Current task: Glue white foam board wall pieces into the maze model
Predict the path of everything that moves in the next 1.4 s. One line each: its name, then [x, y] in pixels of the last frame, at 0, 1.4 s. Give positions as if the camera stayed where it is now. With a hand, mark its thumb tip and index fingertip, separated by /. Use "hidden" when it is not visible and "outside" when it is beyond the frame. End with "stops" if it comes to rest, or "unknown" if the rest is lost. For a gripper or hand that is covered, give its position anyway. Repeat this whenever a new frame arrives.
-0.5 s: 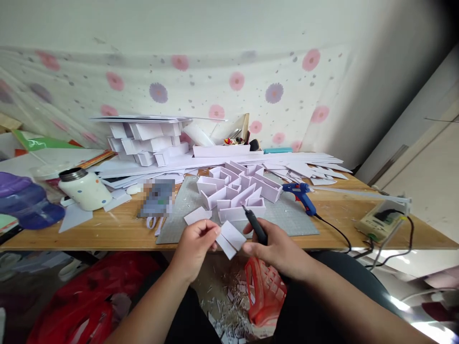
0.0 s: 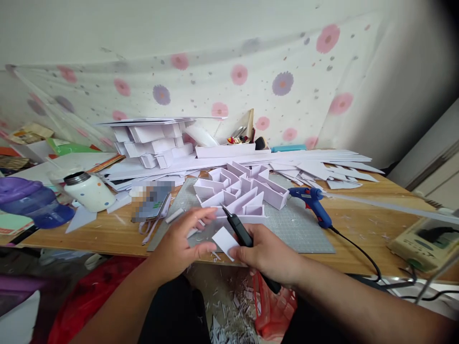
black utility knife: [242, 235] [269, 214]
left hand: [209, 234]/[210, 209] [209, 218]/[215, 212]
right hand: [230, 252]/[232, 248] [252, 214]/[255, 215]

